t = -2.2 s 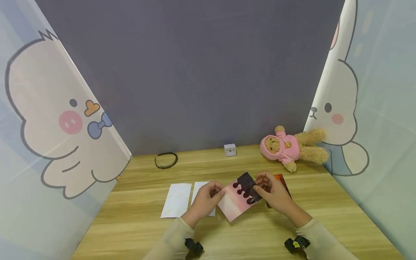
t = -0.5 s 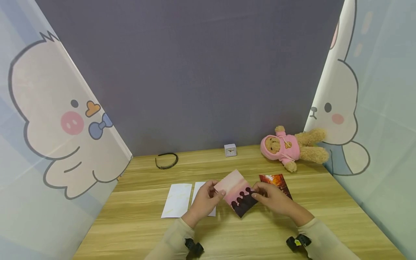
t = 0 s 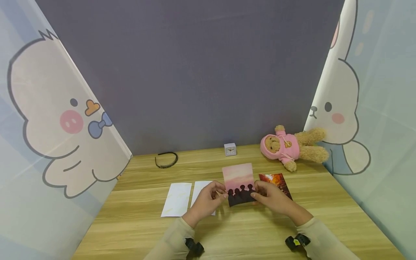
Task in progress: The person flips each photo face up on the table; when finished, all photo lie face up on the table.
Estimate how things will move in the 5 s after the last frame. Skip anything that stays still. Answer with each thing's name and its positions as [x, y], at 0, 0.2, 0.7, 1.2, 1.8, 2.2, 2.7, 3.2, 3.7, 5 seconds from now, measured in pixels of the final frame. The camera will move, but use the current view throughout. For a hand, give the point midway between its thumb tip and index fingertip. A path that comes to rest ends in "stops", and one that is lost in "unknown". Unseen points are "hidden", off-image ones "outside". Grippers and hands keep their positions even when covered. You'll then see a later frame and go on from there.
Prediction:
pink sunset silhouette photo: [240, 185] [240, 184] [238, 184] [239, 182] [238, 182] [239, 183] [239, 186] [240, 188] [240, 192] [242, 195]
left hand: [227, 196] [228, 198] [226, 199] [227, 192] [228, 192] [229, 194] [229, 197] [230, 199] [231, 203] [233, 208]
right hand: [255, 199] [255, 200] [254, 200] [251, 196] [251, 189] [251, 190] [252, 191] [252, 194] [253, 198] [255, 204]

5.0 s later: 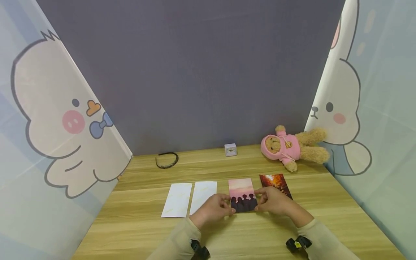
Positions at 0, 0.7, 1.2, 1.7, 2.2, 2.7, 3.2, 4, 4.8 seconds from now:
left hand: [234, 209] [226, 200] [208, 198] [197, 198] [192, 205] [193, 208] [195, 210] [199, 214] [198, 216]
right hand: [256, 205] [252, 203] [240, 198] [225, 198] [217, 200] [211, 206] [207, 212] [208, 215] [210, 216]

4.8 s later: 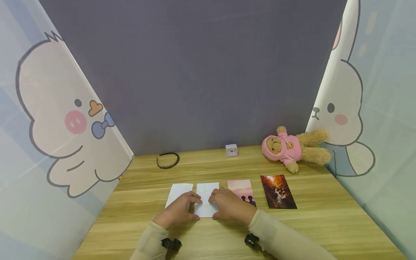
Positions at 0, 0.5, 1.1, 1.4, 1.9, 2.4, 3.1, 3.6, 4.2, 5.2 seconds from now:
ramen photo with white back: [207, 199] [207, 199] [207, 197] [207, 196] [207, 194] [207, 193] [207, 192] [205, 191] stops
left hand: [199, 216] [199, 216] [199, 214] [199, 211] [197, 208] [196, 203] [196, 201] [194, 199] stops
right hand: [211, 216] [211, 218] [210, 217] [210, 217] [212, 214] [213, 209] [213, 204] [212, 199] [209, 191] [212, 181]

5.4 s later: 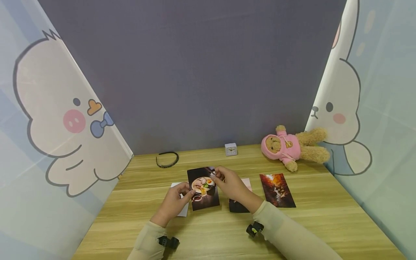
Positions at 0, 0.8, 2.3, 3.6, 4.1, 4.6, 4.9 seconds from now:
ramen photo with white back: [203, 188] [202, 190] [204, 192] [202, 176] [202, 176] stops
right hand: [212, 180] [212, 176] [217, 186] [218, 188] stops

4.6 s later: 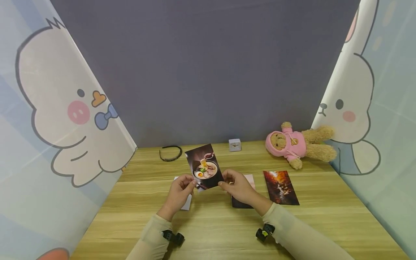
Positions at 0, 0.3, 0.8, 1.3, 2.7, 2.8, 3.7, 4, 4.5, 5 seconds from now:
ramen photo with white back: [205, 168] [205, 167] [210, 165] [210, 166] [213, 175] [213, 175] [212, 185] [212, 187] stops
left hand: [195, 185] [194, 185] [197, 183] [197, 182] [200, 186] [200, 187] [201, 195] [201, 197] [201, 200] [201, 201]
right hand: [219, 186] [220, 186] [222, 185] [221, 180] [223, 180] [223, 181] [222, 189] [222, 192] [223, 196] [223, 196]

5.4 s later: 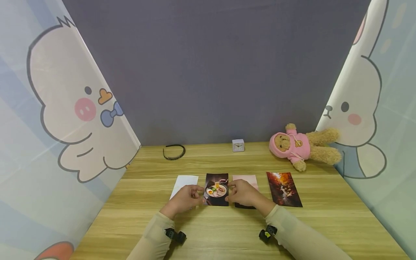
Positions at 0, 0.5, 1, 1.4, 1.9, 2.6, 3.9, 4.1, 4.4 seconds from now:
left hand: [204, 199] [192, 191] [178, 194] [171, 197] [169, 200] [171, 201] stops
right hand: [226, 195] [219, 197] [204, 195] [196, 199] [188, 202] [187, 207] stops

